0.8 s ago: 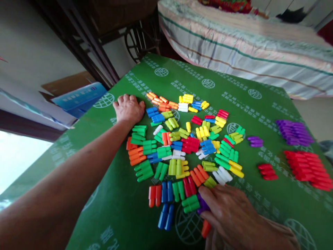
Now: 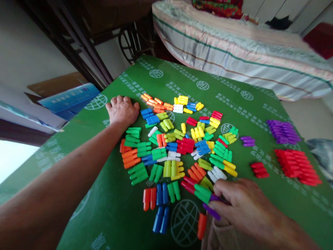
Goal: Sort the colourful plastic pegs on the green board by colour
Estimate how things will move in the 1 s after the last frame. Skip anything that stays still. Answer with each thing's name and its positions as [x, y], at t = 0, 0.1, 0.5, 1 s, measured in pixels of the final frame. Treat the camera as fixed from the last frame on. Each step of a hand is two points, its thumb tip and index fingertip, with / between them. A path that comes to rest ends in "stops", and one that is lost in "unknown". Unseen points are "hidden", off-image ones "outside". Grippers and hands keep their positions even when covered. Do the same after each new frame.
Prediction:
purple three-peg block: [213, 207] [216, 210] [220, 212] [240, 176]
green two-peg block: [203, 193] [205, 195] [207, 199] [200, 199]
right hand: [213, 203]/[221, 206] [216, 202]/[225, 208] [220, 202]/[221, 209] [245, 170]/[240, 169]

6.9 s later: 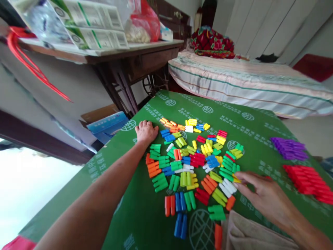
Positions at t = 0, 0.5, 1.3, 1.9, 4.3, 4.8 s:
left hand: [157, 127]/[152, 125] [156, 135]/[155, 135] [157, 173]/[153, 155] [159, 180]/[155, 159] unknown
right hand: [236, 184]/[232, 178] [252, 203]/[248, 194] [229, 171]/[234, 163] [209, 164]/[210, 157] [218, 131]/[212, 130] [221, 145]/[219, 141]

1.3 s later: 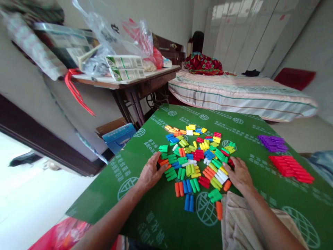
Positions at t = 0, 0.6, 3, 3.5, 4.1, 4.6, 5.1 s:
lime two-peg block: hidden hidden [224, 147] [224, 147] [224, 147] [222, 151] [221, 154]
right hand: [225, 162]/[230, 158] [208, 158]/[209, 153] [214, 132]/[209, 132] [217, 143]/[215, 139] [225, 145]/[224, 142] [222, 154]/[220, 152] [223, 156]/[221, 154]

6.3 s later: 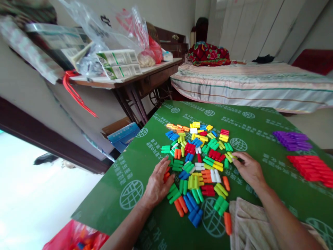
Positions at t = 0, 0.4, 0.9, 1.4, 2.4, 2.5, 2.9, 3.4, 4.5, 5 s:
lime two-peg block: [230, 157] [230, 156] [232, 156] [234, 153] [237, 149] [236, 150] [235, 153] [236, 154] [264, 111] [263, 111]
left hand: [173, 175]/[170, 162] [173, 175]/[171, 163] [171, 172]/[169, 162] [171, 169]/[168, 157] [166, 142]/[163, 137] [166, 139]/[163, 136] [170, 141]/[167, 139] [163, 131]/[161, 130] unknown
right hand: [233, 158]/[231, 156] [233, 158]/[231, 156] [233, 158]/[230, 156] [232, 156]/[228, 154] [234, 157]/[231, 152] [234, 158]/[231, 153] [236, 161]/[232, 157] [237, 164]/[233, 155] [268, 120]/[264, 117] [270, 117]/[265, 116]

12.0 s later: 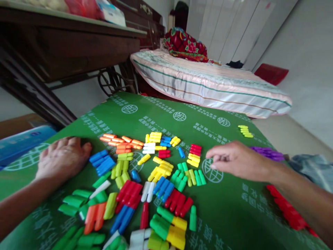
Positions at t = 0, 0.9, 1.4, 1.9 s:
olive-lime two-peg block: [191, 178] [206, 171] [211, 182] [210, 182]
right hand: [211, 165]/[207, 163] [207, 185]/[206, 174] [221, 196]/[215, 184] [219, 192]/[211, 183]

